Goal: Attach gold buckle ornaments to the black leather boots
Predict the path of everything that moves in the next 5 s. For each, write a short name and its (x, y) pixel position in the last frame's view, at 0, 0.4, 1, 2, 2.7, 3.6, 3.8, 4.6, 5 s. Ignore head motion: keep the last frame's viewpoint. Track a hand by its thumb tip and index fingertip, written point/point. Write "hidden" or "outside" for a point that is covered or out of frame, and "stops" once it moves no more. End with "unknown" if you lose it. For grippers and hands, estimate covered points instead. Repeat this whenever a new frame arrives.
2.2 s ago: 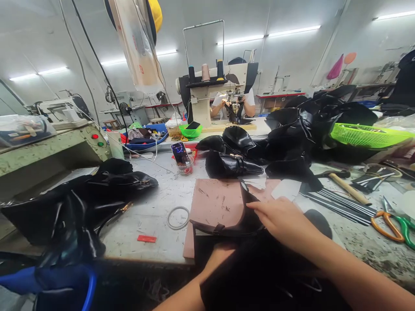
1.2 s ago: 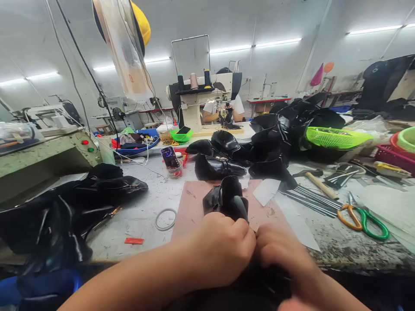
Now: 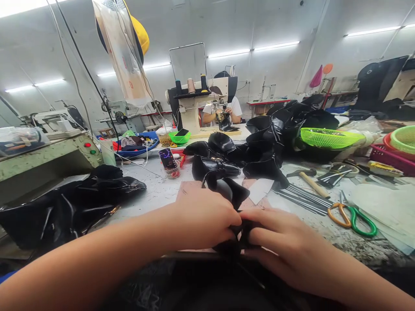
black leather boot upper with gold buckle: (230, 225) (228, 223) (228, 214) (222, 209) (227, 211) (230, 208) (231, 208) (257, 234) (257, 226)
left hand: (228, 235)/(224, 238) (221, 231)/(224, 236) (224, 235)/(216, 233) (228, 236)/(216, 236) (234, 232)/(217, 240) (228, 222)/(226, 231) (229, 225)/(229, 232) (270, 238)/(253, 211) (254, 243)/(244, 233)
right hand: (251, 245)/(249, 248) (244, 236)/(243, 245) (243, 225)/(249, 239) (234, 223)/(247, 230) (239, 239)/(225, 234) (239, 222)/(249, 220) (241, 226)/(245, 225) (282, 249)/(289, 239) (275, 244)/(282, 241)

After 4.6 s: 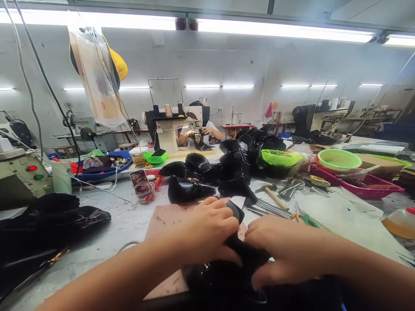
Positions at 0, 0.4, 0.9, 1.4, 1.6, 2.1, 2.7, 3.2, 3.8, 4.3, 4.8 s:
black leather boot upper with gold buckle: (230, 263) (230, 254) (230, 258) (222, 265) (218, 263) (223, 269) (227, 282) (227, 282) (217, 279) (218, 261) (222, 261)
left hand: (242, 266)/(225, 238) (228, 275)/(216, 265) (236, 281)/(223, 277) (223, 256)/(207, 250) (220, 256)/(211, 248) (211, 251)/(202, 247) (222, 249)/(212, 251) (226, 259)/(211, 255) (229, 256)/(215, 244) (220, 229)/(207, 223) (216, 223)/(202, 222)
right hand: (253, 276)/(259, 263) (247, 272)/(253, 266) (242, 269)/(255, 265) (245, 268)/(248, 267) (242, 253)/(247, 258) (254, 256)/(242, 259) (251, 273)/(238, 270) (245, 277)/(228, 268) (234, 259)/(241, 257) (234, 234)/(239, 239) (235, 235)/(239, 239)

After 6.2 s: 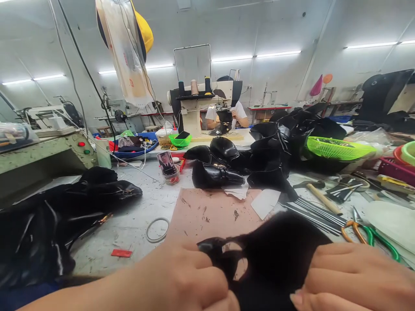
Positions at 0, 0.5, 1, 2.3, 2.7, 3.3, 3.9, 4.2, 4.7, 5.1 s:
black leather boot upper with gold buckle: (269, 263) (197, 241) (263, 215) (231, 234) (233, 233) (225, 239) (225, 240) (221, 239) (223, 237) (225, 235)
left hand: (223, 298)/outside (210, 205)/(202, 210) (210, 201)/(208, 214) (210, 262)/(221, 242) (204, 276)/(215, 251) (196, 263)/(203, 249) (194, 248)/(202, 241) (189, 241)/(197, 236) (190, 239)/(197, 234) (188, 238)/(197, 233)

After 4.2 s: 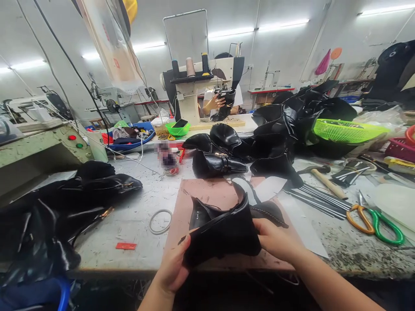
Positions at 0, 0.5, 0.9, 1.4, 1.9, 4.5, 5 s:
black leather boot upper with gold buckle: (226, 230) (228, 228) (230, 226) (227, 227) (226, 224) (195, 207) (198, 208)
left hand: (193, 234)/(200, 228) (193, 231)/(200, 226) (191, 230)/(199, 225) (192, 231)/(200, 225) (193, 233)/(200, 227) (213, 224)/(211, 223) unknown
right hand: (240, 236)/(234, 238) (250, 239)/(247, 239) (262, 241)/(261, 245) (256, 255)/(263, 247) (252, 247)/(251, 246) (214, 240)/(216, 237) (192, 253)/(178, 246)

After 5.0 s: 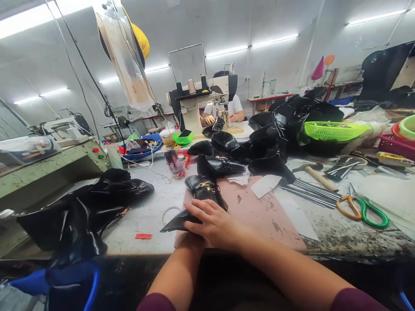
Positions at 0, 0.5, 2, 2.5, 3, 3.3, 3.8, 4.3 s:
black leather boot upper with gold buckle: (201, 197) (205, 183) hidden hidden (210, 200) stops
right hand: (198, 230)/(187, 225) (229, 184)/(220, 184) unknown

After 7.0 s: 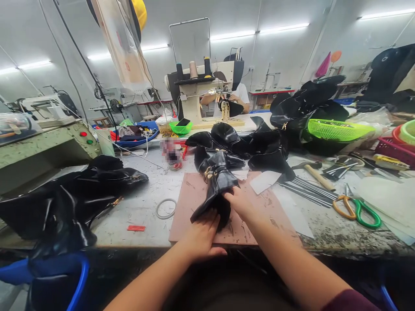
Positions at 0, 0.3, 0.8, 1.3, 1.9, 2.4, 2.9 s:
black leather boot upper with gold buckle: (217, 190) (216, 194) (216, 198) (217, 197) (211, 196) stops
left hand: (226, 253)/(219, 217) (221, 245)/(220, 221) (213, 246)/(221, 238) (198, 245)/(203, 245) (191, 243)/(198, 243) (201, 257)/(205, 230) (214, 259)/(212, 224)
right hand: (222, 192)/(219, 188) (229, 207)/(229, 204) (233, 206)/(228, 200) (220, 206)/(221, 194) (212, 213)/(213, 213) (218, 213)/(217, 205) (222, 211)/(218, 209)

